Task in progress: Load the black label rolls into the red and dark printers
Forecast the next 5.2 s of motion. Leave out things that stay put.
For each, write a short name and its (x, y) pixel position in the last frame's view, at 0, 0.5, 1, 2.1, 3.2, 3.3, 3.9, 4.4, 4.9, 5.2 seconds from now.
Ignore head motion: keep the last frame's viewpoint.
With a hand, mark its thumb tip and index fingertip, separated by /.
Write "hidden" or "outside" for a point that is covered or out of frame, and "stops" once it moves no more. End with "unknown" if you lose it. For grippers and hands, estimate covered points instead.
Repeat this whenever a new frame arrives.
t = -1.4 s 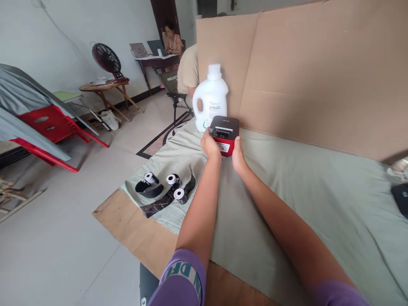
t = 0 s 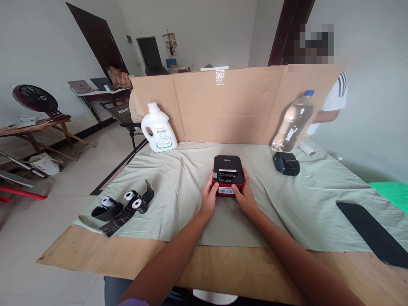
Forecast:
black label roll with white core: hidden hidden hidden hidden hidden hidden hidden (227, 166) (163, 160) (156, 169)
left hand: (217, 181)/(215, 170) (217, 181)/(213, 170) (216, 180)/(215, 172) (212, 171)/(216, 175) stops
right hand: (233, 184)/(243, 167) (233, 185)/(242, 169) (232, 188)/(240, 168) (231, 187)/(239, 169) (245, 179)/(240, 169) (244, 176)/(238, 169) (230, 165)/(224, 167) (226, 172)/(227, 170) (162, 162)/(161, 154) (158, 171)/(158, 166)

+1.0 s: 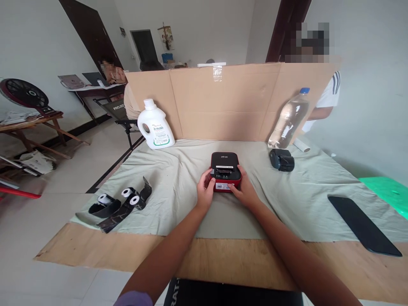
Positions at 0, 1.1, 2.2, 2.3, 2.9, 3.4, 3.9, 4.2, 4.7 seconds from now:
black label roll with white core: hidden hidden hidden hidden hidden (224, 163) (160, 158) (154, 166) (155, 166)
left hand: (214, 177)/(213, 169) (209, 168)/(213, 172) (209, 170)/(214, 171) stops
right hand: (229, 184)/(237, 165) (228, 184)/(236, 166) (241, 175)/(236, 165) (241, 172)/(234, 165) (227, 162)/(221, 164) (223, 169)/(224, 167) (160, 159)/(159, 152) (155, 169)/(155, 163) (133, 192)/(127, 191)

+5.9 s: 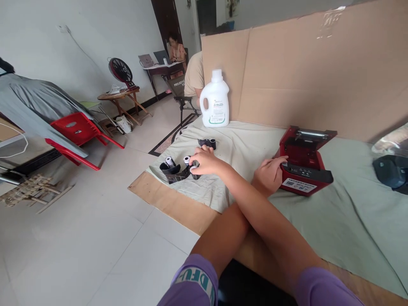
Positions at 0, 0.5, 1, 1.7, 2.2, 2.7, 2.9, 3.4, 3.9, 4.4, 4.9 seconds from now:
red and black label printer: (305, 167) (306, 170) (314, 167) (314, 167) (314, 167) (314, 167) (314, 170) (313, 169) stops
black label roll with white core: (195, 170) (210, 158) (275, 150) (269, 157) (272, 158) (314, 156) (303, 163) (311, 159) hidden hidden hidden
left hand: (277, 169)/(289, 162) (277, 170)/(290, 165) (264, 154)/(268, 147) (276, 160)/(265, 144) (277, 162)/(269, 147) (313, 194)/(316, 176) (307, 185)/(310, 176) (301, 179)/(311, 178) (306, 184)/(315, 183) (295, 175)/(298, 162) (290, 173)/(296, 162)
right hand: (193, 171)/(191, 169) (209, 154)/(214, 155) (294, 139)/(287, 141) (271, 159)/(272, 155) (274, 161)/(279, 164) (315, 157)/(311, 159) (302, 162)/(294, 160) (326, 141)/(320, 148) (330, 158)/(325, 148) (325, 168)/(328, 151) (326, 166)/(324, 152)

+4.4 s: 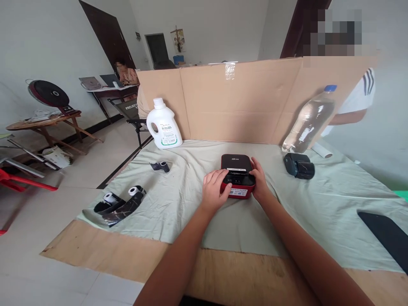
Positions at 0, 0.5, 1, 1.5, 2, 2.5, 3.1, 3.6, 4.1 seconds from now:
red and black label printer: (238, 176) (237, 176) (237, 176) (236, 176) (236, 176) (236, 177) (180, 150) (166, 151) (167, 151)
black label roll with white core: (163, 167) (163, 167) (163, 167) (164, 166) (162, 169) (157, 184) stops
left hand: (229, 182)/(229, 171) (225, 182)/(228, 171) (221, 181)/(226, 173) (167, 166)/(163, 157) (165, 169)/(160, 167) (185, 175)/(183, 168) (171, 146)/(174, 148) (156, 148)/(158, 149) (227, 200)/(230, 190)
right hand: (249, 171)/(250, 157) (249, 169)/(249, 158) (250, 172)/(248, 159) (251, 170)/(250, 161) (250, 170)/(250, 161) (252, 175)/(249, 163) (182, 159)/(190, 140) (167, 159)/(178, 144) (281, 172)/(295, 160)

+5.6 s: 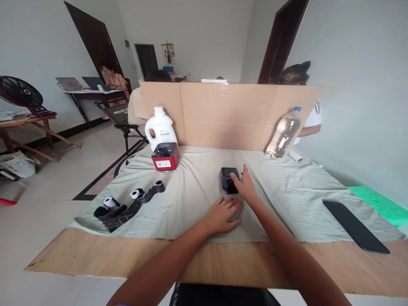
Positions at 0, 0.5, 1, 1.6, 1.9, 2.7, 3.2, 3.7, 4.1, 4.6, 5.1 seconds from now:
black label roll with white core: hidden hidden hidden hidden hidden hidden (230, 175) (231, 172) (216, 166) (160, 203) (162, 204)
left hand: (241, 222)/(244, 205) (220, 178)/(219, 178) (222, 177)/(221, 179) (222, 178)/(220, 178) (222, 177)/(221, 178) (222, 176)/(224, 172) (222, 172)/(223, 166) (228, 176)/(231, 172) (218, 171)/(214, 169) (163, 209)/(156, 209) (156, 185)/(155, 179)
right hand: (232, 174)/(244, 165) (240, 179)/(237, 174) stops

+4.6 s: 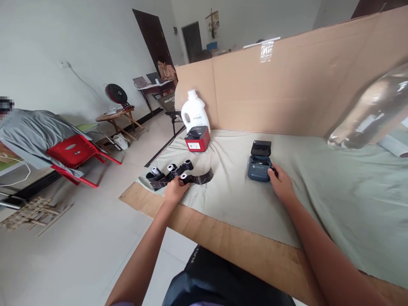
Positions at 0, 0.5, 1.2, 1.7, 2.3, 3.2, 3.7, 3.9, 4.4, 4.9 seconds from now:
black label roll with white core: (187, 166) (187, 166) (262, 156) (259, 159) (261, 162) hidden hidden hidden hidden hidden
left hand: (189, 184)/(184, 182) (184, 163)/(185, 158) (262, 150)/(257, 149) (255, 157)/(255, 154) (259, 167)/(261, 164) (264, 172)/(264, 164) (261, 181)/(264, 176) (261, 182)/(264, 176) (261, 181)/(263, 174) (250, 170)/(252, 157)
right hand: (270, 170)/(269, 164) (269, 170)/(269, 164) (277, 162)/(274, 155) (265, 162)/(260, 157) (265, 162)/(263, 158) (268, 154)/(270, 144) (266, 157)/(265, 151) (266, 163)/(264, 157) (261, 161)/(261, 155) (260, 161)/(262, 155)

